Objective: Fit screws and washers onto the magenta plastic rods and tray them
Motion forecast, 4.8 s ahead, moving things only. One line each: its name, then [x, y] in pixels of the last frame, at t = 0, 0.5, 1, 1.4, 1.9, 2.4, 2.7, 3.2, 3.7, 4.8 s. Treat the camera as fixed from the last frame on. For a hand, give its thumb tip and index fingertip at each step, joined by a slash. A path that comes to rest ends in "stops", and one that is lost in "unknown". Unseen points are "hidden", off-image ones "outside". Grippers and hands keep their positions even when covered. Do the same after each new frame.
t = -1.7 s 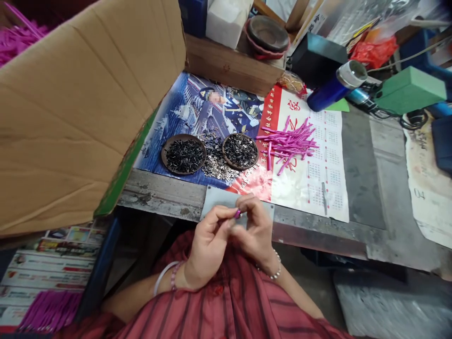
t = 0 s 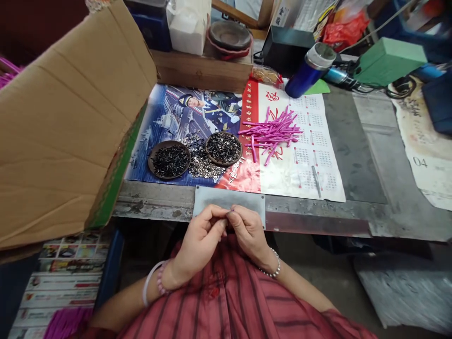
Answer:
magenta plastic rod: [227, 217] [229, 212] [227, 212] [230, 218] [213, 209] [217, 202] [236, 205] [226, 211] [227, 213] hidden
left hand: [229, 219]/[232, 220] [227, 218]/[229, 217] [225, 218]/[226, 218] [226, 223]/[230, 223] [203, 213]/[213, 211] [218, 202]/[227, 206] [230, 205]/[236, 208] [217, 216]/[227, 219] [218, 216]/[227, 214] unknown
right hand: [229, 212]/[231, 231] [229, 214]/[230, 220] [227, 213]/[227, 218] [227, 218]/[231, 232] [243, 204]/[253, 194] [272, 209]/[265, 211] [246, 214]/[245, 218] [228, 216]/[226, 215] [226, 213]/[224, 216] [219, 200]/[217, 212]

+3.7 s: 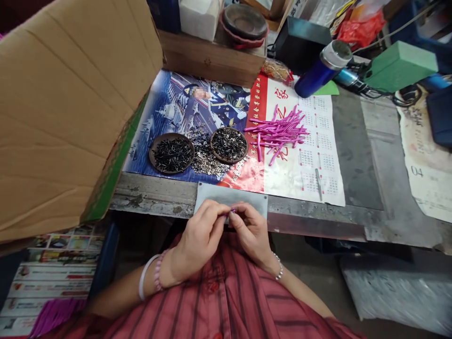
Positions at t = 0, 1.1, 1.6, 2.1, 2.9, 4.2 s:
magenta plastic rod: [232, 212] hidden hidden hidden [224, 202] [226, 218]
right hand: [231, 212]/[228, 215] [225, 198]/[220, 210] [231, 197]/[229, 215] [232, 197]/[230, 199] [227, 203]/[223, 210] [231, 212]/[233, 222]

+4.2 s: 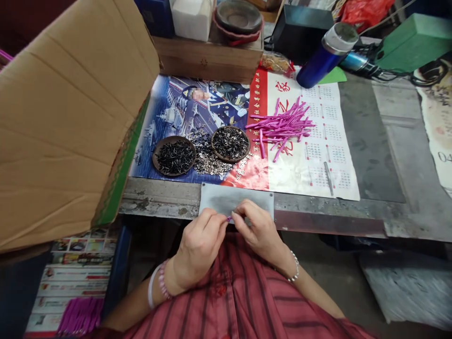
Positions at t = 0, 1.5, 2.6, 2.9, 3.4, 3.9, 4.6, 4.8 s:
magenta plastic rod: [230, 218] [159, 245] [57, 336] outside hidden hidden hidden hidden
magenta plastic rod: [261, 144] [261, 144] [261, 144] [261, 144] [261, 144] [261, 144] [258, 138] [268, 155]
left hand: [224, 222]/[228, 223] [143, 248]/[141, 242] [69, 323]/[65, 321] [45, 335]/[60, 324] [158, 259]/[172, 253] [226, 165]/[234, 165] [265, 124]/[265, 112] [282, 131]/[274, 125]
right hand: [234, 212]/[237, 222] [156, 252]/[168, 244] [130, 297]/[138, 295] [141, 297]/[149, 297] [216, 231]/[219, 238] [275, 210]/[270, 208] [277, 206]/[273, 207] [277, 203]/[280, 196]

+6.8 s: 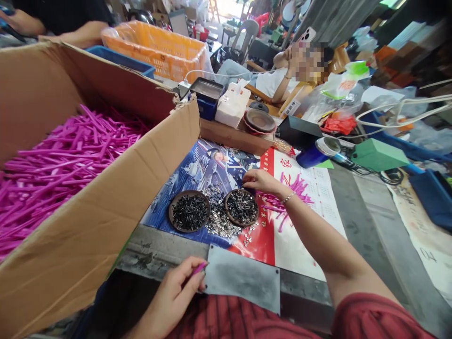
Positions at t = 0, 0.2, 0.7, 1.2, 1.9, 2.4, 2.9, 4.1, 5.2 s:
magenta plastic rod: [199, 269] [202, 265] [204, 265] [203, 270] [223, 287] [229, 301] [236, 290] [228, 284] [242, 265]
left hand: [203, 269]/[210, 272] [207, 264]/[213, 264] [212, 263]/[216, 257] [210, 271]/[212, 256] [224, 290]/[220, 296] [227, 303]/[221, 315] [233, 296]/[240, 289] [231, 287]/[236, 286] [250, 272]/[249, 270]
right hand: [244, 185]/[244, 185] [245, 185]/[246, 186] [244, 182]/[247, 188] [243, 182]/[246, 188] [232, 283]/[236, 289] [236, 302]/[242, 309] [245, 296]/[244, 296] [270, 208]/[268, 211] [260, 271]/[256, 273]

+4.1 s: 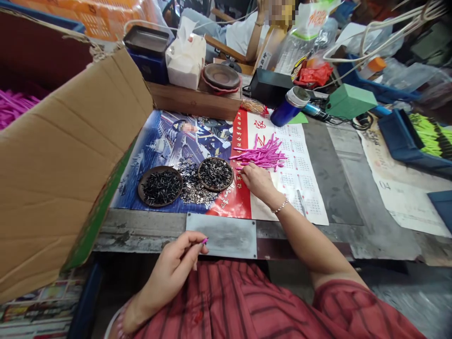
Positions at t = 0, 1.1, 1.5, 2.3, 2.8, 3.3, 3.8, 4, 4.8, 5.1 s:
magenta plastic rod: [203, 243] [212, 225] [211, 224] [212, 226] [209, 231] [213, 242] [209, 240] [210, 239] [211, 245] [215, 244]
left hand: [200, 244]/[206, 242] [212, 227]/[216, 227] [213, 227]/[216, 225] [212, 234]/[213, 230] [209, 239]/[212, 239] [212, 247]/[216, 245] [207, 247]/[211, 242] [206, 247]/[211, 243] [211, 248]/[215, 248] [211, 250]/[215, 249]
right hand: [242, 172]/[241, 175] [225, 225]/[220, 227] [223, 224]/[220, 222] [215, 229]/[213, 230] [211, 230]/[212, 237] [216, 238]/[214, 251] [208, 241]/[208, 246] [211, 241]/[206, 246] [214, 237]/[213, 245] [220, 230]/[222, 254]

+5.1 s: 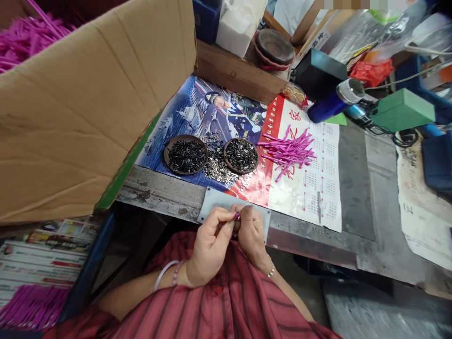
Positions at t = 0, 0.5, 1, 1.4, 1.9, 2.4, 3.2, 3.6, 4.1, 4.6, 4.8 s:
left hand: [232, 223]/[237, 222] [228, 219]/[233, 218] [228, 220]/[232, 216] [226, 217]/[231, 213] [228, 220]/[231, 220] [231, 222]/[234, 222] [227, 223]/[230, 222] [227, 223]/[232, 221] stops
right hand: [245, 206]/[240, 229] [231, 216]/[233, 220] [230, 215]/[229, 218] [230, 214]/[230, 214] [233, 211]/[230, 221] [237, 207]/[234, 226] [228, 217]/[231, 232] [230, 215]/[231, 232] [230, 217]/[228, 223] [235, 212]/[232, 223] [239, 207]/[235, 229]

